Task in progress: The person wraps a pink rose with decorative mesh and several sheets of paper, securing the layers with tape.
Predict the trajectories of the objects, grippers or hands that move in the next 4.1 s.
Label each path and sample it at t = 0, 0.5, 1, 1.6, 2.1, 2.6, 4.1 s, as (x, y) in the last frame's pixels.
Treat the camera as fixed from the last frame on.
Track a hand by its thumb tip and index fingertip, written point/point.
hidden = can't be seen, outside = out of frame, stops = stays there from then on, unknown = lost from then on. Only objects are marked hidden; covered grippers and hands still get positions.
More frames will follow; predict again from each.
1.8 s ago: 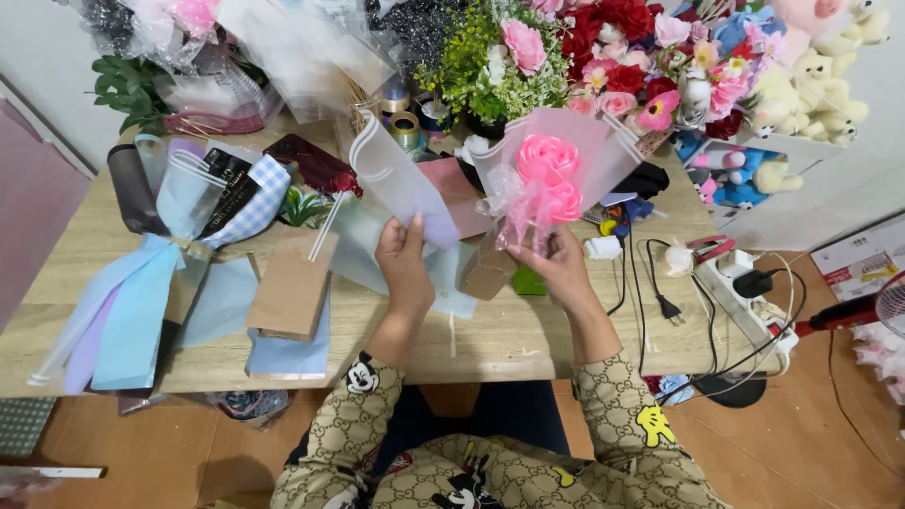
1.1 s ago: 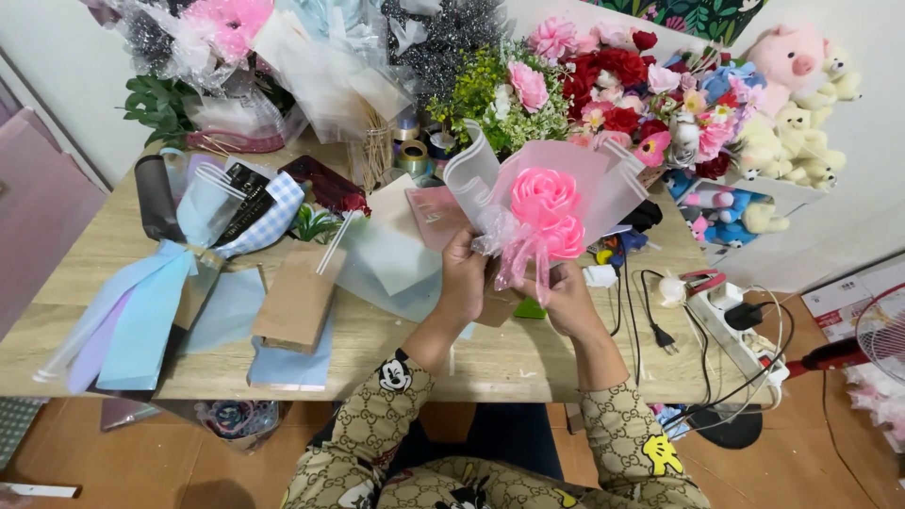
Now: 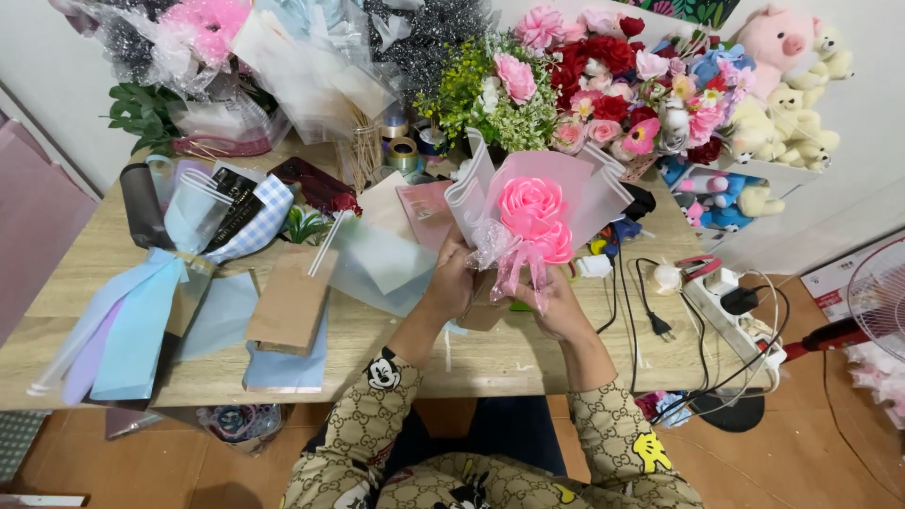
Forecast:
pink rose bouquet: (530, 226) (537, 239) (535, 258) (568, 273) (539, 266) (550, 264) (565, 278)
translucent white-edged wrapping sheet: (470, 195) (479, 205) (475, 223) (507, 231) (473, 223) (487, 218) (511, 245)
left hand: (483, 253)/(484, 211) (507, 292)/(490, 234) (471, 301)/(504, 232) (511, 297)/(514, 268) (491, 284)/(500, 267) (485, 275)/(499, 258) (498, 303)/(517, 284)
right hand: (501, 286)/(504, 262) (511, 303)/(512, 281) (509, 317)/(517, 311) (513, 327)/(515, 315) (504, 317)/(508, 301) (508, 318)/(506, 280) (521, 330)/(536, 326)

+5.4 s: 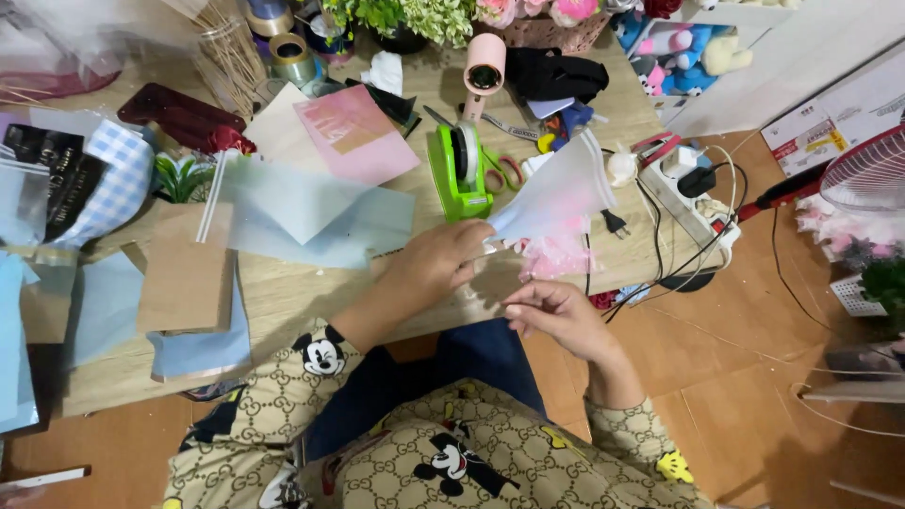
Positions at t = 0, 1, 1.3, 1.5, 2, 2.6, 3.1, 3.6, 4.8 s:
pink rose bouquet: (549, 243) (533, 239) (536, 232) (526, 242) (550, 227) (548, 224) (542, 250) (545, 245) (553, 272)
translucent white-edged wrapping sheet: (556, 195) (558, 169) (520, 197) (545, 166) (551, 168) (544, 168) (567, 208) (565, 253) (573, 296)
left hand: (474, 261)/(495, 229) (469, 258)/(489, 224) (465, 253)/(489, 221) (470, 252)/(491, 218) (479, 249)/(493, 214) (485, 256)/(490, 214) (489, 250)/(500, 239) (506, 260)/(510, 255) (493, 222)/(499, 214)
right hand: (511, 312)/(504, 301) (473, 188)/(484, 188) (486, 169)/(495, 173) (519, 241)/(517, 245) (522, 286)/(519, 284) (490, 246)/(501, 251) (509, 242)/(489, 244) (516, 239)/(490, 240) (516, 280)/(513, 273)

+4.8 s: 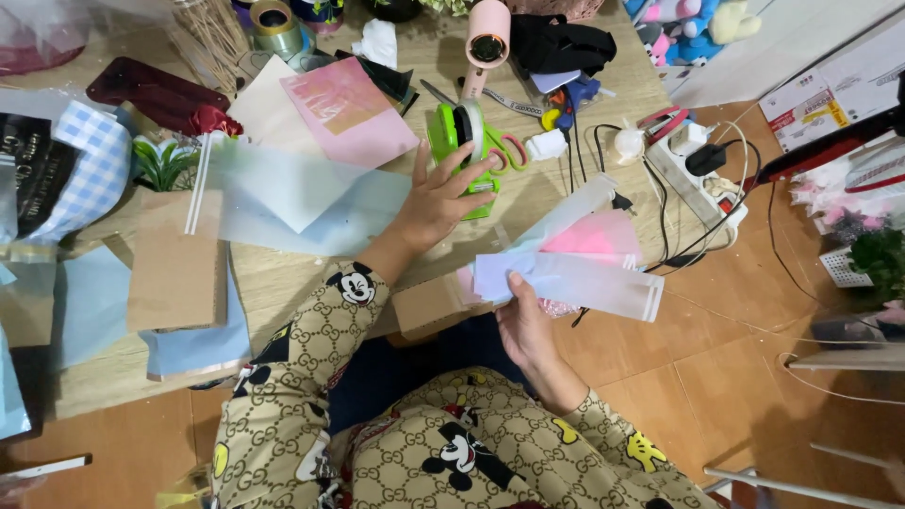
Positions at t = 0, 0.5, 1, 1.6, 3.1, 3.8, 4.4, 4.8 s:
pink rose bouquet: (552, 257) (548, 248) (567, 250) (558, 243) (514, 208) (510, 194) (510, 172) (451, 152)
translucent white-edged wrapping sheet: (573, 281) (572, 269) (599, 276) (597, 262) (529, 151) (535, 143) (450, 133) (378, 145)
strip of clear tape: hidden (483, 191) (502, 220) (500, 237) (479, 232) hidden hidden hidden
left hand: (489, 206)/(495, 197) (484, 206)/(485, 197) (482, 193)/(491, 187) (467, 204)/(473, 216) (468, 248)/(482, 241) (497, 263)/(501, 234) (485, 238)/(437, 176) (471, 239)/(421, 190)
right hand: (514, 267)/(509, 258) (516, 262)/(510, 248) (537, 294)/(520, 241) (547, 282)/(517, 244) (542, 219)/(503, 218) (540, 219)/(506, 215) (497, 231)/(519, 207) (445, 268)/(461, 224)

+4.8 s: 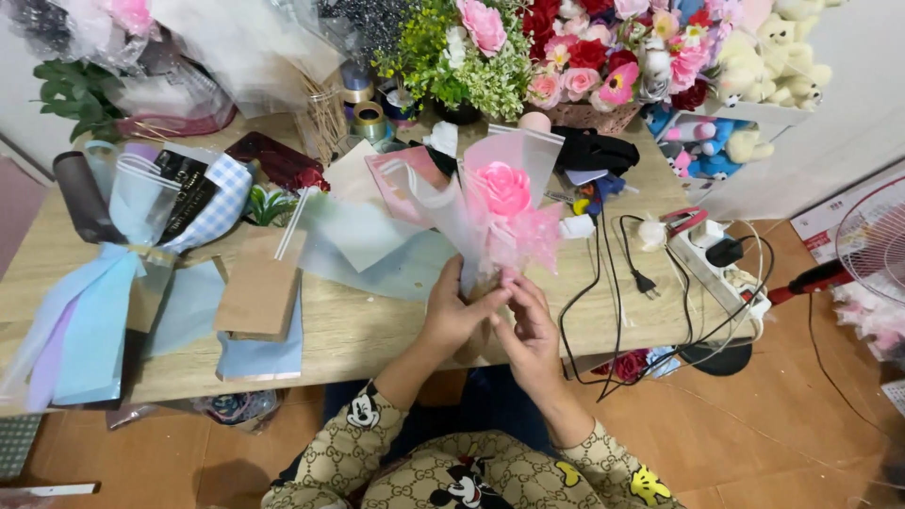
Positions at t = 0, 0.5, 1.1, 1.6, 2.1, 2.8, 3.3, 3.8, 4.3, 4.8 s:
pink rose bouquet: (502, 223) (513, 229) (513, 224) (507, 215) (498, 230) (494, 224) (489, 216) (488, 229) (498, 272) (482, 285)
translucent white-edged wrapping sheet: (445, 212) (448, 187) (443, 197) (450, 181) (439, 179) (439, 178) (428, 180) (421, 196) (464, 288) (431, 319)
left hand: (512, 296)/(472, 254) (474, 278)/(426, 207) (434, 207)/(410, 91) (436, 166)/(432, 147) (456, 191)/(432, 132) (435, 154)/(456, 138) (469, 290)/(458, 199) (488, 279)/(467, 225) (463, 280)/(436, 227) (457, 268)/(471, 247)
right hand: (488, 317)/(505, 280) (492, 285)/(506, 256) (494, 280)/(501, 250) (498, 269)/(499, 250) (483, 285)/(507, 251) (482, 276)/(497, 238) (482, 269)/(496, 226) (483, 287)/(486, 236) (582, 216)/(571, 195) (563, 261)/(549, 261)

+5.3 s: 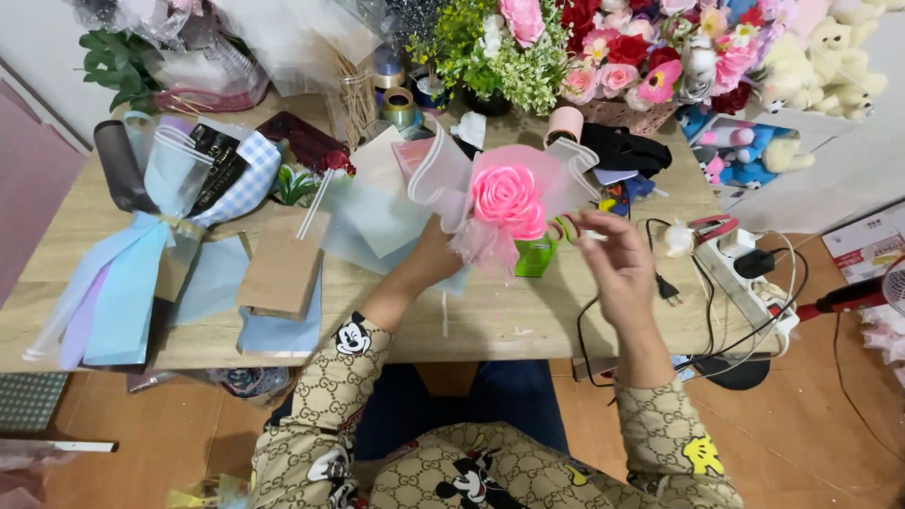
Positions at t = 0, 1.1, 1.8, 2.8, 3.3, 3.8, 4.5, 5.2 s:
pink rose bouquet: (502, 209) (529, 247) (525, 246) (523, 231) (516, 226) (524, 225) (530, 221) (535, 224)
translucent white-edged wrapping sheet: (441, 184) (485, 203) (477, 204) (480, 183) (472, 178) (481, 174) (495, 166) (507, 163)
left hand: (502, 228)/(497, 200) (514, 202)/(514, 170) (509, 177)/(509, 180) (499, 171)/(505, 158) (501, 167)/(504, 161) (506, 170)/(509, 155) (513, 161)/(515, 151) (522, 164)/(532, 151)
right hand: (583, 238)/(588, 216) (506, 293)/(511, 248) (507, 302)/(510, 256) (521, 297)/(536, 238) (563, 249)/(560, 250) (561, 267)/(562, 266) (634, 195)/(638, 191) (535, 156)/(532, 146)

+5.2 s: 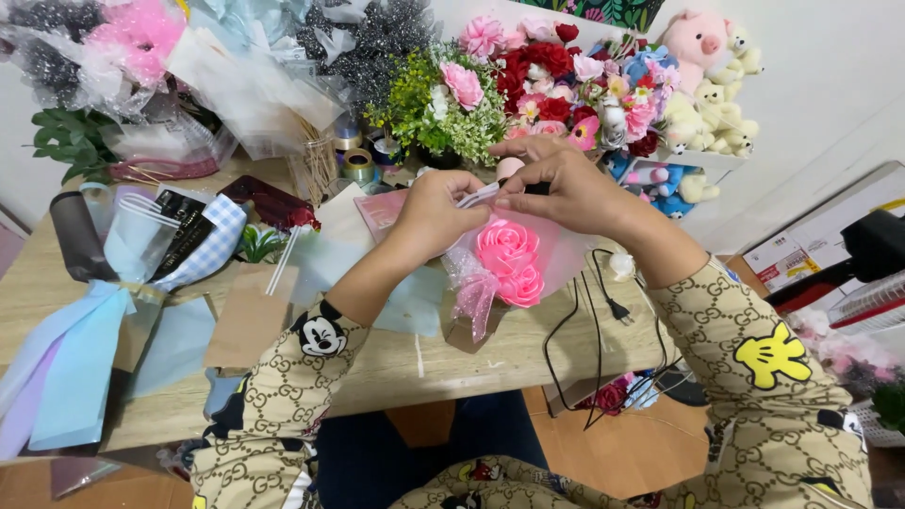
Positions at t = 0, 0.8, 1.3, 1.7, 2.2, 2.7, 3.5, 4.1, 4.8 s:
pink rose bouquet: (503, 263) (505, 264) (499, 260) (498, 251) (491, 224) (479, 233) (451, 234) (452, 241) (460, 225)
translucent white-edged wrapping sheet: (474, 212) (474, 211) (478, 205) (477, 202) (452, 194) (432, 215) (394, 212) (402, 238) (409, 202)
left hand: (486, 212)/(494, 201) (489, 210)/(498, 193) (489, 208)/(497, 199) (496, 199)/(492, 195) (464, 183)/(464, 176) (494, 304)/(452, 237) (470, 296)/(440, 261) (462, 292)/(439, 261) (462, 299)/(430, 261)
right hand: (498, 204)/(495, 196) (518, 199)/(501, 198) (503, 213)/(494, 182) (502, 198)/(502, 195) (518, 222)/(557, 176) (522, 206)/(530, 194) (523, 255)/(525, 253) (511, 267)/(511, 274) (526, 283)/(544, 267)

